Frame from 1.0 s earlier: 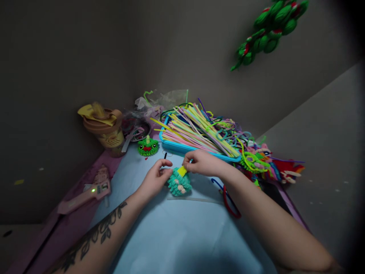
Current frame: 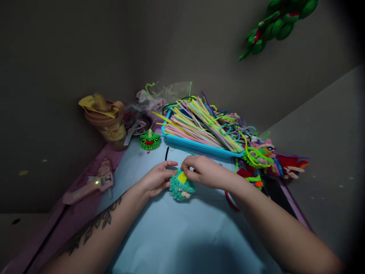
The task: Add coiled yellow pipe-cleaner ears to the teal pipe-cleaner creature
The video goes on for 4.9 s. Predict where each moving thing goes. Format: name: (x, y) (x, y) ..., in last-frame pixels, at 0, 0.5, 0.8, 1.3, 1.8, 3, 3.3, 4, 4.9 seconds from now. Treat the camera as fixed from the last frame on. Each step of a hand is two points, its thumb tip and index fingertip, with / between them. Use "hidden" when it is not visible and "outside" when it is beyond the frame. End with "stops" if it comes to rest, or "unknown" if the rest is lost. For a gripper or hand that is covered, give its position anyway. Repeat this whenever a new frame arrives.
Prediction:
teal pipe-cleaner creature: (182, 188) (182, 181) (182, 180) (181, 175) (178, 170) (180, 175) (177, 167) (177, 161) (173, 163)
small yellow pipe-cleaner ear: (182, 177) (183, 169) (183, 169) (179, 164) (175, 158) (174, 161) (171, 156) (167, 151) (168, 150)
left hand: (179, 172)/(178, 164) (178, 168)/(180, 165) (179, 170)/(179, 165) (175, 170)/(173, 162) (170, 164)/(169, 158) (173, 166)/(177, 162) (169, 162)/(172, 157) (169, 163)/(170, 151) (172, 158)/(165, 153)
right hand: (187, 172)/(185, 177) (189, 165)/(188, 169) (189, 165)/(187, 168) (185, 159)/(183, 162) (179, 151)/(176, 154) (173, 156)/(173, 160) (180, 148)/(176, 150) (178, 168)/(180, 153) (175, 171)/(178, 160)

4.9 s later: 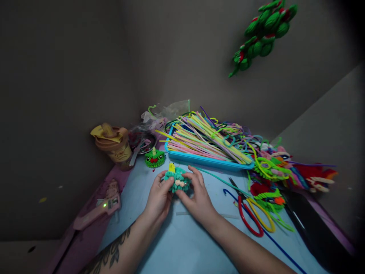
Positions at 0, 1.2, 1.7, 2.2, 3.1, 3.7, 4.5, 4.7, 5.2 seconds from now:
teal pipe-cleaner creature: (178, 181) (187, 192) (188, 195) (188, 197) (187, 196) (179, 182) (181, 182) stops
small yellow pipe-cleaner ear: (172, 167) (191, 183) (192, 183) (192, 183) (190, 180) (174, 165) (172, 175) stops
left hand: (175, 177)/(169, 171) (189, 194)/(184, 182) (187, 194)/(185, 188) (188, 194)/(186, 189) (187, 191)/(183, 185) (174, 176)/(168, 170) (171, 188)/(171, 173) (166, 186)/(166, 168) (166, 179)/(170, 169)
right hand: (180, 190)/(183, 177) (197, 177)/(194, 182) (197, 177)/(196, 182) (198, 176)/(197, 181) (198, 174)/(194, 175) (189, 179)/(188, 167) (192, 190)/(189, 171) (195, 189)/(189, 171) (199, 188)/(189, 172)

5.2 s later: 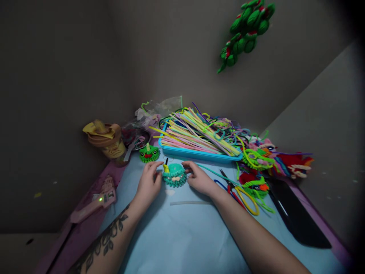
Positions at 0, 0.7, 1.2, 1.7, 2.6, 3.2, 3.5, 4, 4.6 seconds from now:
long yellow pipe cleaner: hidden hidden (168, 134) (153, 130) (182, 128) (189, 175) (183, 171) (170, 161) (188, 177)
clear glue stick: (193, 202) (193, 202) (193, 202) (193, 202) (193, 202) (193, 202) (195, 201) (191, 173) (196, 193)
left hand: (159, 172)/(163, 163) (163, 170)/(162, 176) (165, 172)/(167, 176) (165, 175)/(168, 177) (173, 184)/(178, 185) (186, 178)/(187, 175) (179, 173)/(178, 180) (166, 166)/(166, 165) (181, 179)/(183, 180)
right hand: (191, 180)/(181, 165) (196, 165)/(190, 158) (183, 140)/(179, 142) (153, 138)/(154, 137) (227, 112)/(228, 107) (195, 175)/(194, 172) (197, 192)/(195, 188) (201, 187)/(199, 189) (198, 176)/(195, 171)

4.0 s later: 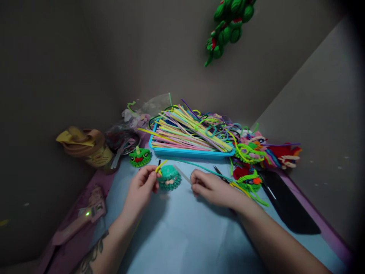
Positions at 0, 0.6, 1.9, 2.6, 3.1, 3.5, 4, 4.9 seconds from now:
long yellow pipe cleaner: (161, 166) (181, 181) (153, 167) (191, 157) (191, 160) (197, 163) (204, 162) (199, 168)
clear glue stick: (184, 176) (190, 197) hidden hidden hidden hidden hidden hidden
left hand: (157, 172)/(157, 170) (174, 185)/(176, 185) (166, 177)/(169, 178) (186, 195)/(187, 204) (188, 202)/(189, 212) (186, 194)/(188, 202) (184, 199)/(185, 202) (188, 199)/(184, 201)
right hand: (195, 190)/(193, 192) (191, 179)/(187, 174) (185, 195)/(179, 192) (186, 189)/(183, 196) (181, 193)/(178, 191) (188, 186)/(187, 189) (184, 186)/(185, 189) (187, 186)/(186, 186)

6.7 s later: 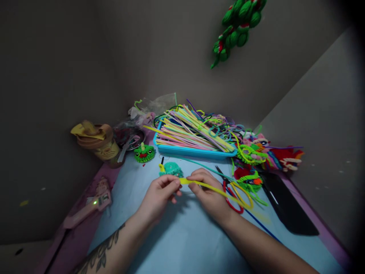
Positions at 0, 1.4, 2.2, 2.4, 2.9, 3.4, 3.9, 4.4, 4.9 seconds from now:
long yellow pipe cleaner: (212, 189) (187, 155) (164, 170) (163, 170) (162, 169) (168, 164) (174, 161) (189, 156) (190, 153)
left hand: (182, 181)/(181, 183) (183, 184)/(181, 185) (182, 180)/(180, 181) (182, 180)/(179, 181) (181, 181)/(180, 182) (183, 181)/(182, 183) (186, 185)/(182, 186) (185, 189)/(184, 192) (183, 187)/(186, 187)
right hand: (189, 183)/(187, 182) (185, 184)/(184, 187) (188, 180)/(189, 183) (189, 180)/(190, 182) (189, 180)/(190, 183) (187, 181)/(190, 184) (186, 183)/(189, 186) (184, 186)/(191, 189) (185, 184)/(188, 187)

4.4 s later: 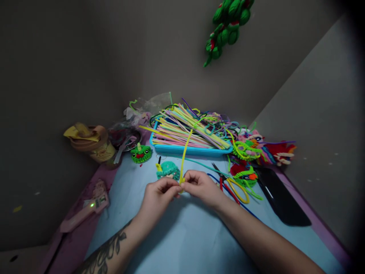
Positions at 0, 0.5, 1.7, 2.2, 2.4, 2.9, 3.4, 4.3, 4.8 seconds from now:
long yellow pipe cleaner: (184, 155) (186, 152) (200, 166) (193, 163) (196, 161) (197, 161) (183, 162) (165, 167) (163, 169)
left hand: (182, 187)/(180, 190) (179, 185)/(183, 185) (185, 194)/(182, 200) (180, 189)/(179, 196) (180, 187)/(181, 184) (186, 190)/(183, 195) (184, 187)/(182, 187) (179, 179)/(178, 181) (178, 178)/(177, 181)
right hand: (180, 185)/(187, 187) (182, 182)/(184, 186) (190, 183)/(184, 179) (183, 176)/(183, 177) (184, 175)/(186, 179) (185, 175)/(187, 179) (182, 179)/(184, 183) stops

